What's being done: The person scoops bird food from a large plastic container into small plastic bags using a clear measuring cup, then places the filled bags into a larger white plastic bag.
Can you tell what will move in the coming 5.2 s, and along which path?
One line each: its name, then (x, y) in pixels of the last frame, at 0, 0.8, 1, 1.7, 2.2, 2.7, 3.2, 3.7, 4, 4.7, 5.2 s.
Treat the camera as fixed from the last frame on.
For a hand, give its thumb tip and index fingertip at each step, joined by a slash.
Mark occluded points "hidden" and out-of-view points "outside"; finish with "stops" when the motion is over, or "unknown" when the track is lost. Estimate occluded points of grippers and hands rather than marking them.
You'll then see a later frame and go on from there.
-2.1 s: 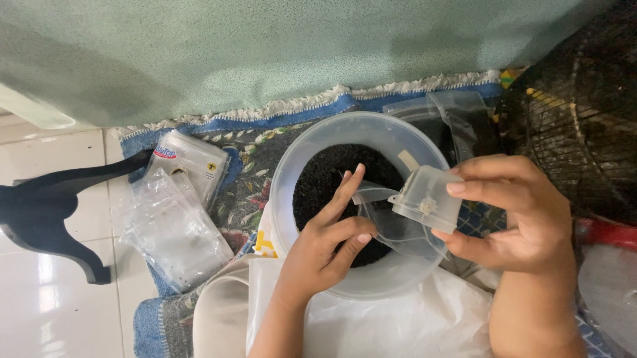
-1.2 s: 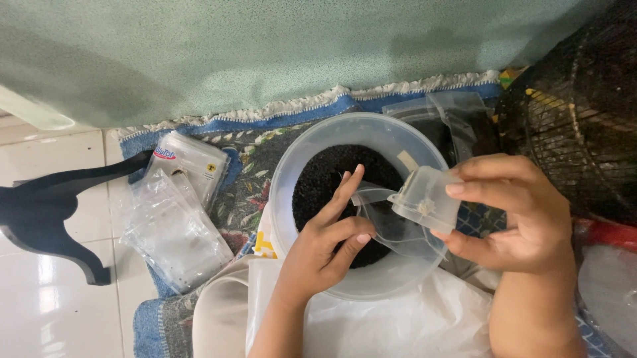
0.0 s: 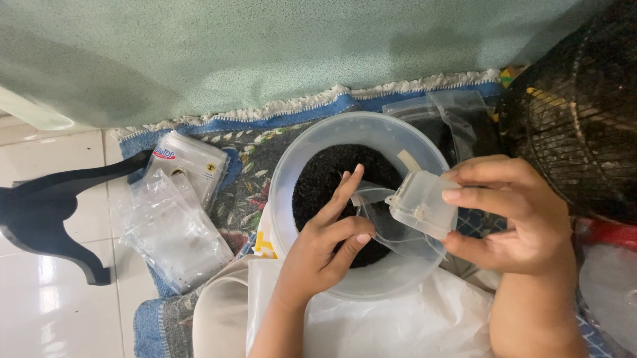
small clear plastic measuring cup: (425, 204) (425, 207) (427, 205) (417, 152) (385, 161) (380, 166) (381, 160) (385, 169) (435, 142) (583, 278) (349, 200)
small clear plastic bag: (388, 219) (388, 219) (389, 219) (378, 219) (362, 219) (350, 216) (323, 194) (335, 176) (334, 180) (332, 180) (327, 176)
left hand: (366, 233)/(374, 240) (365, 234)/(376, 240) (366, 233)/(375, 239) (338, 222)/(346, 229) (401, 275)/(359, 210) (378, 235)/(322, 231) (336, 192)/(253, 197) (362, 201)/(307, 155) (354, 201)/(306, 159) stops
right hand: (446, 240)/(453, 197) (448, 242)/(454, 200) (447, 231)/(458, 200) (428, 181)/(431, 137) (393, 179)/(376, 151) (388, 180)/(372, 144) (391, 174)/(376, 144) (397, 175)/(390, 149) (447, 169)/(441, 118) (632, 328)/(592, 234) (355, 217)/(368, 188)

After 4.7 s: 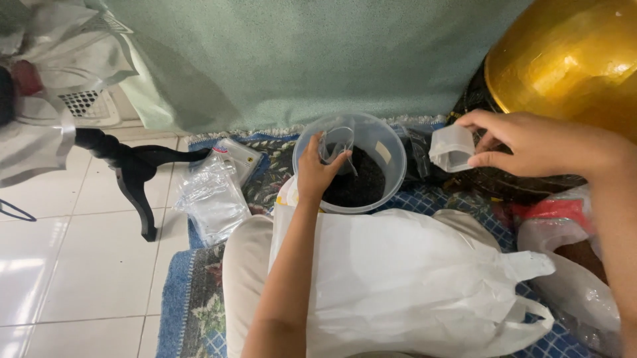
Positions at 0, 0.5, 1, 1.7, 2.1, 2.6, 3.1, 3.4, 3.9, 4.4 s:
small clear plastic measuring cup: (452, 148) (348, 173) (347, 180) (348, 190) (348, 192) (336, 196) (336, 199) (342, 202) stops
small clear plastic bag: (338, 146) (336, 143) (326, 142) (344, 147) (341, 148) stops
left hand: (349, 153)/(325, 134) (350, 152)/(323, 133) (337, 146)/(314, 131) (350, 146)/(331, 123) (348, 163)/(322, 137) (344, 167)/(320, 155) (337, 165)/(319, 150) (338, 165)/(323, 153) (337, 165)/(321, 156) (326, 160)/(320, 164)
right hand: (470, 161)/(454, 131) (352, 182)/(361, 168) (348, 191)/(360, 172) (353, 194)/(363, 180) (346, 201)/(357, 183) (340, 192)/(343, 183) (337, 197)/(343, 181) (338, 211)/(344, 192) (340, 206)/(347, 195) (341, 201)/(341, 197)

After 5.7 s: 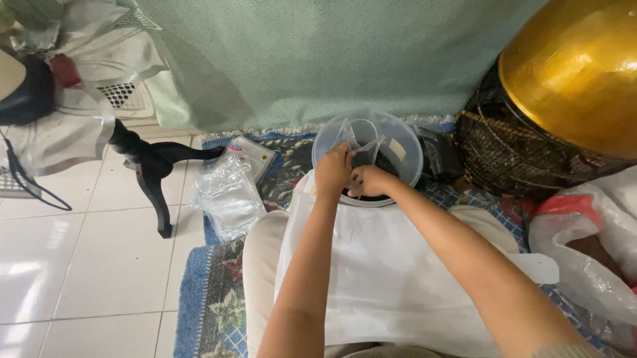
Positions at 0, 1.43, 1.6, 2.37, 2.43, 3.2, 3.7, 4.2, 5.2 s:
small clear plastic measuring cup: (354, 186) (422, 109) (420, 120) (438, 167) (436, 160) (426, 140) stops
small clear plastic bag: (361, 139) (384, 143) (385, 143) (388, 155) stops
left hand: (350, 151)/(347, 160) (366, 155)/(362, 157) (364, 149)/(363, 155) (366, 159)/(366, 165) stops
right hand: (344, 192)/(348, 177) (420, 122)/(440, 99) (419, 136)/(441, 111) (440, 173)/(462, 171) (442, 166)/(457, 163) (427, 152)/(442, 134) (413, 154)/(442, 129) stops

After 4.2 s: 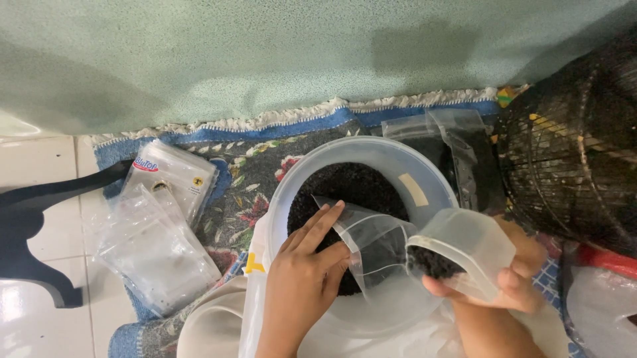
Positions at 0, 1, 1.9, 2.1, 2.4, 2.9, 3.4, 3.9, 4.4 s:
small clear plastic measuring cup: (461, 252) (460, 253) (458, 249) (448, 242) (457, 249) (452, 249) (447, 252) (448, 253) (441, 247)
right hand: (425, 256)/(497, 266) (426, 263)/(496, 263) (430, 264)/(503, 271) (426, 263)/(493, 264) (425, 257)/(490, 259) (424, 263)/(480, 260) (424, 267)/(481, 269) stops

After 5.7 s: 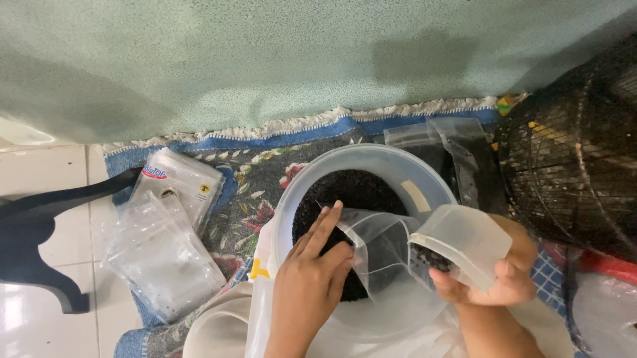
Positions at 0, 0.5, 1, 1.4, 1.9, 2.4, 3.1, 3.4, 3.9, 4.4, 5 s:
small clear plastic measuring cup: (460, 245) (450, 237) (468, 251) (462, 242) (458, 250) (442, 240) (445, 226) (436, 183) (415, 169) (381, 219) (378, 229)
small clear plastic bag: (382, 249) (383, 248) (384, 254) (384, 255) (381, 252) (380, 252) (379, 250) (373, 229) (354, 204) (350, 200) (349, 195)
left hand: (348, 253)/(344, 267) (335, 255)/(339, 268) (327, 258)/(341, 261) (327, 259)/(341, 266) (324, 265)/(346, 245) (326, 260)/(339, 252) (322, 261)/(338, 247) (329, 239)/(330, 243) (324, 218)/(322, 217) (324, 212)/(316, 210) (325, 207)/(316, 205)
right hand: (443, 258)/(499, 263) (432, 261)/(496, 258) (452, 264)/(510, 270) (439, 262)/(502, 261) (433, 267)/(491, 258) (427, 262)/(482, 255) (435, 256)/(490, 232) (427, 219)/(476, 177) (414, 189)/(446, 150) (371, 238)/(379, 197) (369, 247)/(376, 209)

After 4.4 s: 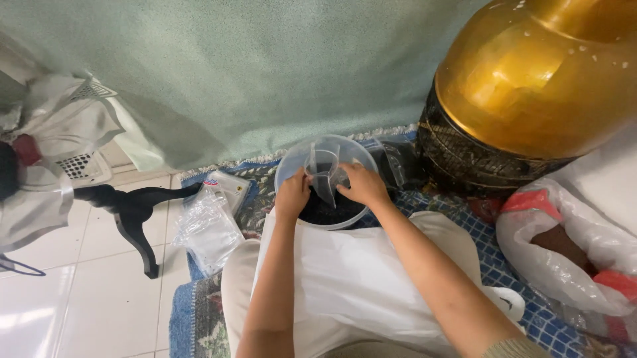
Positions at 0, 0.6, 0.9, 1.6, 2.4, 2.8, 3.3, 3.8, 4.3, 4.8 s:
small clear plastic measuring cup: (341, 177) (341, 184) (342, 183) (342, 179) (345, 184) (344, 176) (371, 138) (375, 158) (387, 141) (345, 152)
small clear plastic bag: (324, 172) (324, 173) (323, 175) (321, 174) (321, 179) (320, 180) (321, 185) (328, 171) (326, 174) (319, 178)
left hand: (310, 179)/(306, 182) (311, 179)/(307, 182) (313, 183)/(308, 182) (312, 188)/(311, 185) (313, 196)/(310, 194) (314, 199)/(309, 197) (311, 200)/(311, 204) (313, 196)/(314, 196) (296, 169)/(298, 170) (280, 171)/(287, 171)
right hand: (336, 187)/(339, 166) (336, 194)/(339, 174) (336, 194)/(339, 174) (335, 192)/(336, 170) (336, 194)/(336, 172) (338, 186)/(339, 164) (375, 148)/(383, 122) (383, 173)/(385, 139) (385, 152)/(403, 132) (341, 163)/(353, 145)

